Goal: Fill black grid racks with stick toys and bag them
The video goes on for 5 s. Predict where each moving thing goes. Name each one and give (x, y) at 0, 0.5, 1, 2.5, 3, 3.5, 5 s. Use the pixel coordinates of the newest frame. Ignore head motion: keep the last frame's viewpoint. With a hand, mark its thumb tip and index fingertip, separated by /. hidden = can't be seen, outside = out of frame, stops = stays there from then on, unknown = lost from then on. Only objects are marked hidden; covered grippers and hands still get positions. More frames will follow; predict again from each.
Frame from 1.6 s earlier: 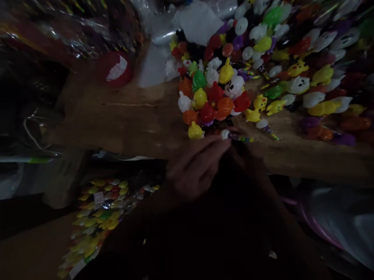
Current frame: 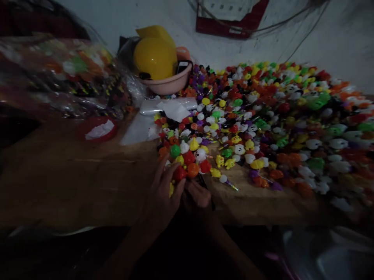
yellow stick toy with white collar: (216, 173) (216, 173) (216, 173) (216, 173) (216, 173) (216, 173) (197, 184)
black stick toy: hidden hidden hidden (196, 184) (188, 187) (185, 188) hidden
left hand: (184, 177)/(182, 162) (182, 181)/(183, 163) (180, 180)/(182, 161) (180, 182)/(177, 174) (195, 194)/(181, 169) (188, 189)/(191, 173) (192, 180)/(194, 173)
right hand: (185, 189)/(177, 188) (210, 140)/(204, 135) (241, 121)/(237, 120) (189, 192)/(189, 194) (186, 194)/(184, 198) (224, 191)/(224, 181) (210, 187)/(201, 180)

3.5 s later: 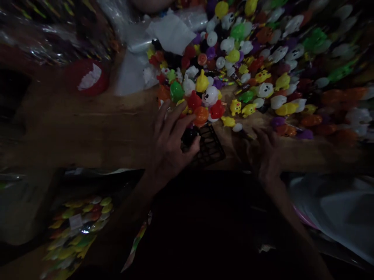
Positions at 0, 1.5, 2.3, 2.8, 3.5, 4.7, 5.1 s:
yellow stick toy with white collar: (228, 122) (205, 132) (205, 133) (205, 133) (205, 133) (205, 133) hidden
purple stick toy: hidden hidden hidden hidden (245, 99) hidden (247, 134)
left hand: (194, 136)/(197, 117) (198, 126)/(200, 116) (200, 121)/(200, 119) (201, 122)/(199, 123) (199, 122)/(199, 123) (204, 129)/(206, 126) (206, 128)/(206, 125)
right hand: (237, 140)/(238, 130) (221, 133)/(210, 127) (252, 67)/(249, 64) (259, 72)/(253, 71) (249, 106)/(247, 99) unknown

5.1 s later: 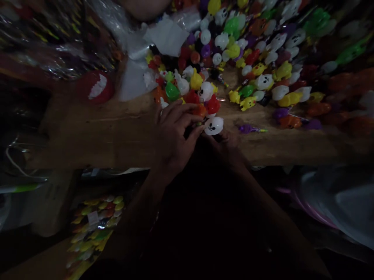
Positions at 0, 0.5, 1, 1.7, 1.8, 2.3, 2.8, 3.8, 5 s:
white ghost stick toy with yellow collar: (264, 82) (264, 82) (264, 82) (264, 82) (264, 82) (265, 82) (254, 123) (210, 127) hidden
left hand: (203, 125)/(203, 121) (200, 117)/(201, 117) (212, 129)/(208, 107) (210, 129)/(212, 123) (209, 129)/(212, 122) (212, 128)/(213, 120) (208, 129)/(207, 120) (208, 131)/(210, 121) (216, 122)/(219, 112)

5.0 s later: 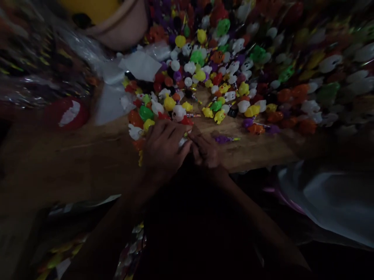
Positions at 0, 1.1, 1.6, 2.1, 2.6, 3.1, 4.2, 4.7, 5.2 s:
white cat stick toy with black collar: hidden hidden hidden (166, 89) (219, 122) (208, 131) (196, 139) hidden hidden
left hand: (188, 137)/(190, 128) (185, 132)/(192, 129) (185, 131)/(193, 127) (186, 133)/(193, 128) (185, 136)/(189, 128) (181, 136)/(188, 129) (191, 132)/(182, 109) (195, 136)/(190, 125) (195, 137)/(192, 122)
right hand: (191, 142)/(182, 136) (190, 89)/(191, 90) (185, 82)/(185, 83) (183, 95)/(180, 90) (213, 139)/(213, 139) (192, 142)/(193, 145) (188, 142)/(192, 145) unknown

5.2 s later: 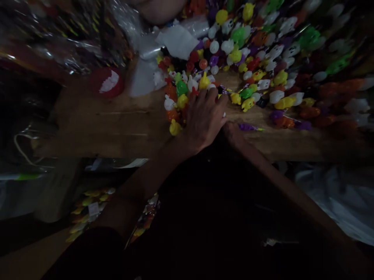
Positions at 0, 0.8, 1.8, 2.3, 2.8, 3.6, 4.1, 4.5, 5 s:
black grid rack: hidden (203, 139) (211, 118) (203, 131) (210, 128) (208, 125) (210, 121) stops
black stick toy: hidden (190, 129) (199, 106) (202, 104) stops
white ghost stick toy: hidden (206, 124) (213, 99) stops
white cat stick toy with black collar: hidden (223, 117) (229, 92) stops
yellow stick toy with pink collar: hidden hidden hidden hidden hidden (216, 145) (204, 127) (201, 132) (222, 117)
left hand: (224, 120)/(226, 104) (192, 137)/(166, 116) (203, 121)/(182, 98) (192, 130)/(183, 125) (202, 134)/(199, 126) (194, 131)/(197, 123) (192, 130)/(194, 124) (206, 140)/(202, 124) (196, 144)/(198, 135)
right hand: (213, 126)/(211, 130) (208, 139)/(224, 119) (213, 120)/(234, 96) (282, 113)/(279, 103) (278, 73)/(279, 78) (230, 134)/(227, 127) (223, 136)/(214, 130) (216, 145)/(209, 140) (210, 130)/(211, 133)

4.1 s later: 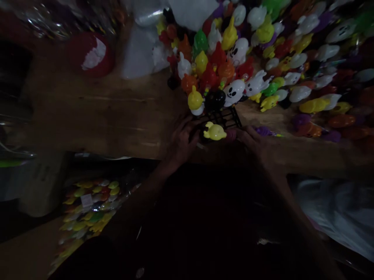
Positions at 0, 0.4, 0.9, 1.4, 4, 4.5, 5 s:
black grid rack: (219, 117) (218, 116) (218, 116) (218, 116) (218, 129) (218, 128) (220, 121)
yellow stick toy with pink collar: (215, 132) (212, 140) (240, 122) (214, 119) (204, 119) stops
white cat stick toy with purple collar: hidden hidden hidden hidden hidden outside (267, 104)
left hand: (197, 130)/(200, 122) (216, 148)/(211, 126) (201, 148)/(204, 136) (199, 147)/(203, 140) (206, 131)/(201, 122) (206, 131)/(205, 132) (206, 131)/(205, 127)
right hand: (235, 142)/(224, 133) (226, 152)/(217, 143) (220, 133)/(220, 135) (203, 128)/(205, 127) (359, 36)/(344, 32) (340, 46)/(327, 47) (260, 126)/(257, 129)

